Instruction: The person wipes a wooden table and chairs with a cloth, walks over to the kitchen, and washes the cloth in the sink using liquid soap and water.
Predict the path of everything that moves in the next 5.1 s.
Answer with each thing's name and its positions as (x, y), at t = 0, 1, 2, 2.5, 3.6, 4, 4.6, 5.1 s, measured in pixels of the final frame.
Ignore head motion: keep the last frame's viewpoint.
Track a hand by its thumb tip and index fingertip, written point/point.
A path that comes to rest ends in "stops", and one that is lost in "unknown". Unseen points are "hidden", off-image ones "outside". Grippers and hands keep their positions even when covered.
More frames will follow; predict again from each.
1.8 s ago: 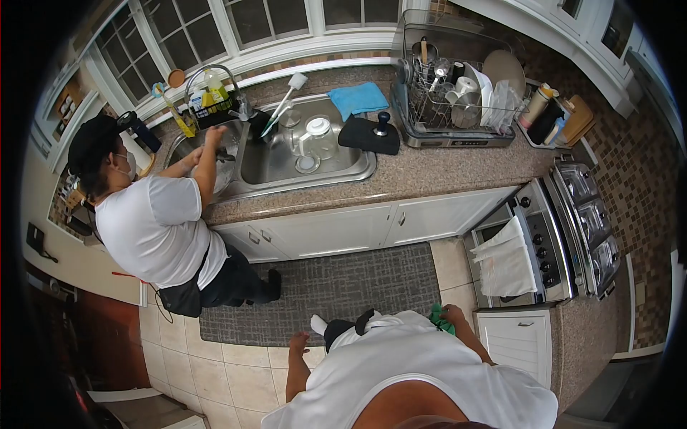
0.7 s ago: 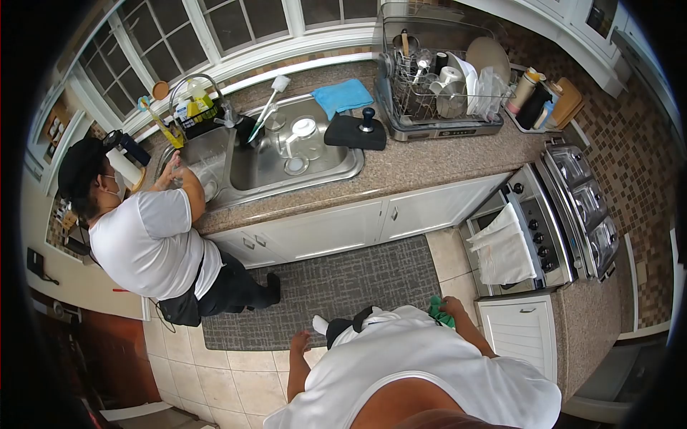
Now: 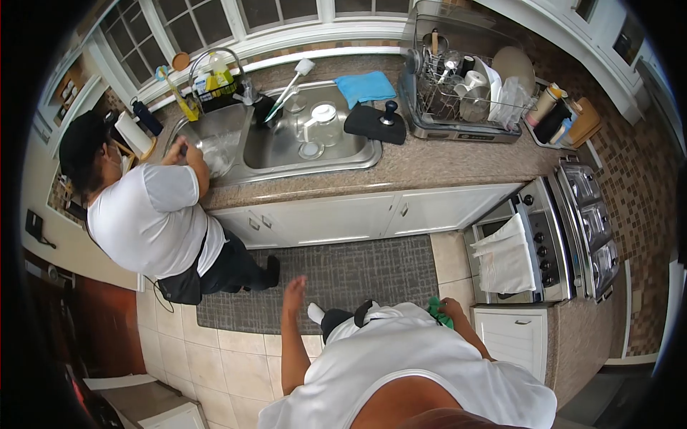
green cloth: (439, 312) hidden (345, 181) (296, 174) (312, 177) stops
large metal serving spoon: (450, 66) (450, 66) (450, 66) (450, 66) (451, 62) (453, 64) (458, 65) (462, 56)
left hand: (305, 283)/(306, 280) (382, 382)/(396, 401) (303, 278)/(302, 273) (288, 183)/(287, 184) (297, 172)/(292, 174) stops
right hand: (436, 311)/(441, 302) (437, 313)/(441, 305) (348, 176)/(347, 164) (294, 168)/(293, 158) (444, 71)/(454, 72) (444, 73)/(455, 72) (457, 58)/(457, 61) (457, 53)/(456, 55)

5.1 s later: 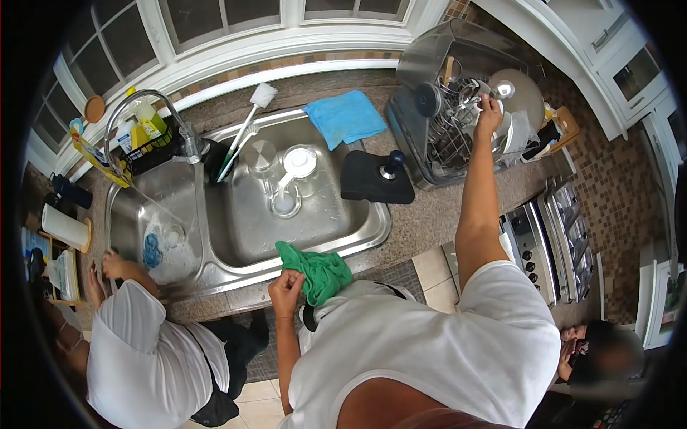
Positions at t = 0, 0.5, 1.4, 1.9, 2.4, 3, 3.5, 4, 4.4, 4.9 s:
large metal serving spoon: (487, 97) (490, 97) (461, 82) (398, 131) (385, 137) (397, 129) (396, 153) (398, 159) (400, 159) (411, 149)
right hand: (485, 94)/(480, 94) (488, 94)/(482, 94) (461, 81)/(449, 82) (395, 126)/(385, 134) (383, 133)/(373, 141) (395, 126)/(384, 132) (396, 149)/(387, 155) (397, 156)/(388, 162) (399, 156)/(389, 162) (414, 145)/(403, 149)

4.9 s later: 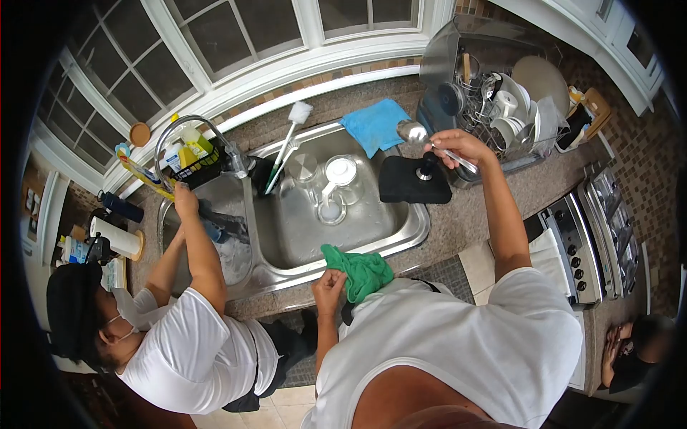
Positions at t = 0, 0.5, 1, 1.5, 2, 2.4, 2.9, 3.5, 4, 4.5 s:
large metal serving spoon: (434, 146) (513, 72) (488, 97) (486, 92) (487, 92) (486, 94) (486, 97) (467, 111) hidden hidden
right hand: (437, 142)/(428, 147) (516, 72)/(514, 69) (486, 93)/(487, 94) (484, 94)/(486, 93) (484, 95)/(485, 94) (484, 97)/(485, 98) (489, 96)/(488, 99) (422, 164)/(415, 145) (346, 291)/(332, 262) (341, 281)/(332, 260)

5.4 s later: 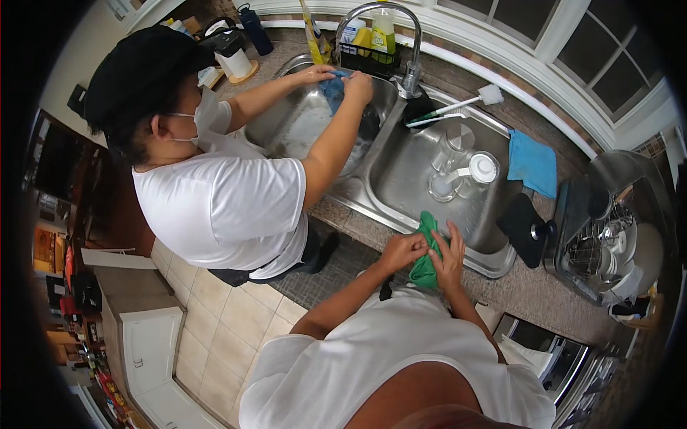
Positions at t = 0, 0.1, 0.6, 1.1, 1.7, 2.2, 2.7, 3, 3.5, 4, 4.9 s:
right hand: (431, 250)/(436, 232) (431, 249)/(437, 232) (420, 253)/(429, 237) (421, 252)/(430, 238) (423, 251)/(429, 238) (425, 251)/(430, 239) (425, 251)/(430, 239) (424, 251)/(429, 240) (429, 258)/(434, 249) stops

